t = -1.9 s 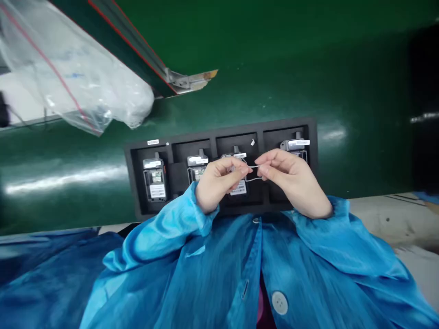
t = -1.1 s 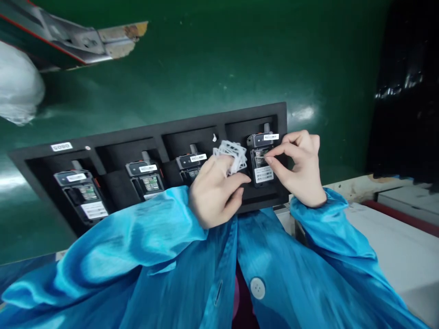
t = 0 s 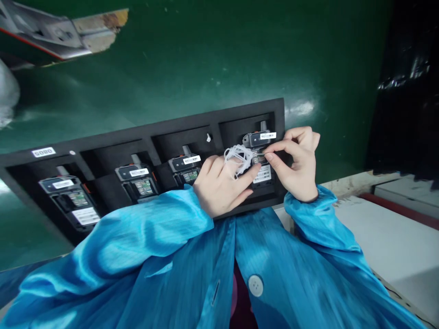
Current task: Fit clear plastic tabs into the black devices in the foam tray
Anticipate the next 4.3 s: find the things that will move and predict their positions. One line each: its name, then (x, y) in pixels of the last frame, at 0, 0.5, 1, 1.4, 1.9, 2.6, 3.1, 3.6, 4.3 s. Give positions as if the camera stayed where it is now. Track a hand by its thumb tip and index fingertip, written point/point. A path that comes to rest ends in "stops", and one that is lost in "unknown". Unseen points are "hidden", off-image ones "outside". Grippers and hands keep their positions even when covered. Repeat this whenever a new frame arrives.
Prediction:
bunch of clear plastic tabs: (239, 158) (238, 158) (236, 157) (236, 149) (237, 151) (237, 158) (233, 158) (188, 213) (158, 223)
left hand: (249, 188)/(258, 165) (248, 187)/(257, 166) (252, 188)/(257, 162) (257, 186)/(254, 153) (258, 188)/(256, 153) (257, 198)/(255, 168) (252, 192)/(257, 165) (194, 235)/(200, 199) (157, 223)/(165, 200)
right hand: (267, 152)/(266, 151) (278, 156)/(282, 135) (272, 174)/(269, 160) (265, 172)/(268, 150) (270, 179)/(269, 164) (268, 172)/(262, 154) (275, 178)/(270, 163) (260, 192)/(258, 177) (181, 222)/(178, 224)

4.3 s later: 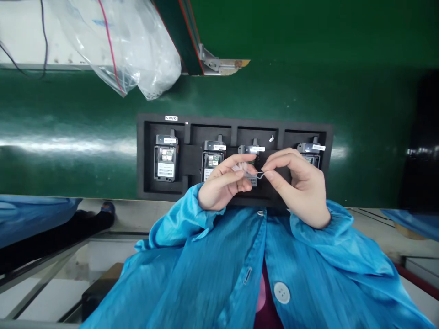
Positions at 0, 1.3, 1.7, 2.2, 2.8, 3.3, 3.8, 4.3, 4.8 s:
bunch of clear plastic tabs: (244, 173) (226, 166) (224, 167) (223, 163) (225, 161) (227, 164) (228, 169) (191, 166) (206, 186)
clear rectangular plastic tab: (259, 175) (250, 165) stops
left hand: (246, 172)/(254, 158) (240, 187)/(246, 172) (241, 188)/(247, 171) (244, 186)/(245, 162) (245, 181)/(244, 160) (246, 184)/(246, 161) (245, 188)/(246, 166) (217, 183)/(224, 161) (204, 209)/(220, 169)
right hand: (265, 173)/(266, 172) (258, 160)/(256, 162) (264, 167)/(259, 158) (264, 179)/(258, 163) (260, 176)/(257, 160) (261, 181)/(259, 166) (261, 184)/(256, 172) (257, 178)/(256, 161) (223, 178)/(223, 172)

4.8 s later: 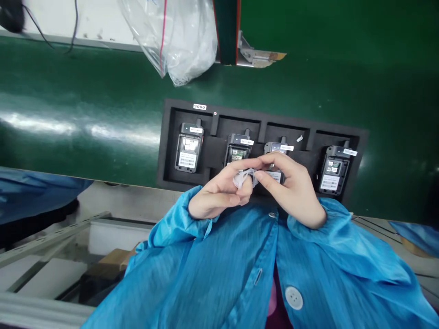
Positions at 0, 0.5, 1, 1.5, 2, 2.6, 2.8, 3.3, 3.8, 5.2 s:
bunch of clear plastic tabs: (244, 178) (239, 177) (241, 176) (234, 174) (235, 174) (201, 162) (186, 155) (215, 160) (212, 157) (216, 149)
clear rectangular plastic tab: hidden (251, 176) (260, 178) (259, 176) (263, 175) (257, 166) (236, 155) stops
left hand: (242, 202)/(259, 162) (245, 194)/(257, 161) (249, 181)/(252, 167) (240, 172)/(240, 161) (242, 175)/(243, 165) (200, 169)/(197, 142) (191, 164)/(189, 155) (226, 180)/(236, 165) (225, 176)/(231, 162) (235, 171)/(235, 149)
right hand: (257, 173)/(256, 166) (257, 177)/(259, 179) (267, 178)/(270, 167) (267, 188)/(260, 172) (271, 170)/(269, 160) (266, 167)/(258, 160) (244, 159)/(239, 157) (246, 153)/(243, 149) (246, 155)/(243, 148) (246, 178)/(242, 160)

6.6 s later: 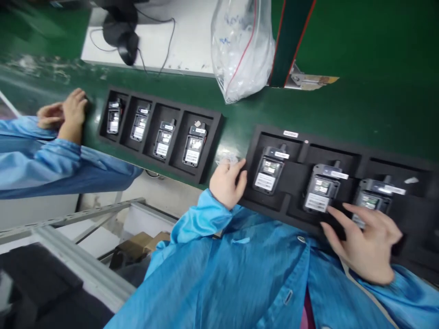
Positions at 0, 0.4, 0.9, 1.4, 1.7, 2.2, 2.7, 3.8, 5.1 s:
bunch of clear plastic tabs: (226, 159) (285, 192) (286, 190) (279, 191) (280, 189) (272, 182) (270, 182) (249, 176) (254, 166)
clear rectangular plastic tab: hidden hidden hidden (291, 190) (293, 191) (280, 209) (292, 189) (289, 177) (277, 168)
black foam tray of devices: (348, 196) (357, 191) stops
left hand: (244, 172)/(243, 159) (282, 215)/(300, 180) (285, 210)/(301, 175) (287, 210)/(299, 179) (283, 202)/(296, 181) (274, 184)/(278, 173) (272, 186)/(276, 173) (246, 178)/(249, 163) (264, 189)/(273, 172)
right hand: (322, 221)/(330, 206) (323, 214)/(328, 198) (300, 200)/(305, 200) (295, 194)/(296, 193) (305, 198)/(304, 195) (290, 216)/(287, 214) (306, 190)/(307, 189) (300, 182)/(299, 182) (292, 190)/(279, 177)

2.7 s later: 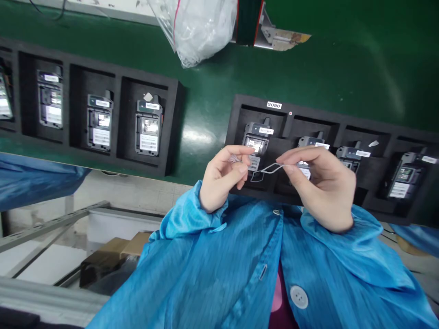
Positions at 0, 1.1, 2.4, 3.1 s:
bunch of clear plastic tabs: (248, 164) (222, 159) (229, 147) (229, 140)
clear rectangular plastic tab: (272, 168) (267, 155) (254, 146) (254, 146)
left hand: (249, 167)/(253, 152) (219, 162)/(221, 143) (242, 172)/(249, 152) (248, 165)/(249, 141)
right hand: (286, 167)/(287, 165) (278, 159)/(277, 160) (270, 168)/(257, 157) (263, 164)/(263, 143)

